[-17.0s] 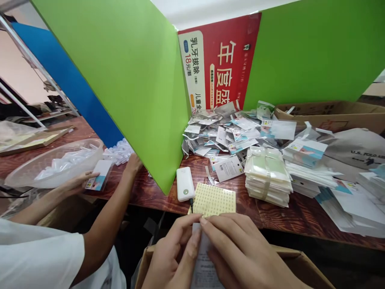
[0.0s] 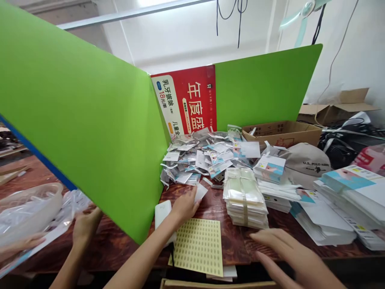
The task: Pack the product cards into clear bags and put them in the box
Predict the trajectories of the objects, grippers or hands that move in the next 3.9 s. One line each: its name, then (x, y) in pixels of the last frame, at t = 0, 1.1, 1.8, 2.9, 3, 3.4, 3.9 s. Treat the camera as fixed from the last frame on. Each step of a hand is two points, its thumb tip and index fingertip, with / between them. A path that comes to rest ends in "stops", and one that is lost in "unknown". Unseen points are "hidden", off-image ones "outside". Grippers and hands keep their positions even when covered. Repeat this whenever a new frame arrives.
product card in clear bag: (198, 193) (216, 268) outside outside outside outside outside
left hand: (197, 202)/(196, 193) (204, 262)/(213, 231) (219, 277)/(216, 251) (152, 284)/(156, 279) (153, 285)/(159, 279) outside outside
right hand: (262, 257)/(253, 245) (224, 261)/(207, 251) (214, 249)/(205, 249) unknown

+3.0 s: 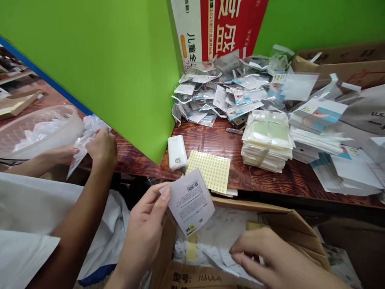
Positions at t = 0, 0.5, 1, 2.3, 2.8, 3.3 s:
product card in clear bag: (190, 201) (222, 257) (227, 261) hidden hidden hidden
product card in clear bag: hidden hidden hidden hidden (180, 107) (177, 122)
left hand: (170, 190)/(174, 187) (200, 215)/(204, 208) (202, 226)/(203, 226) unknown
right hand: (234, 241)/(236, 253) (235, 215)/(231, 210) (253, 228)/(242, 228) unknown

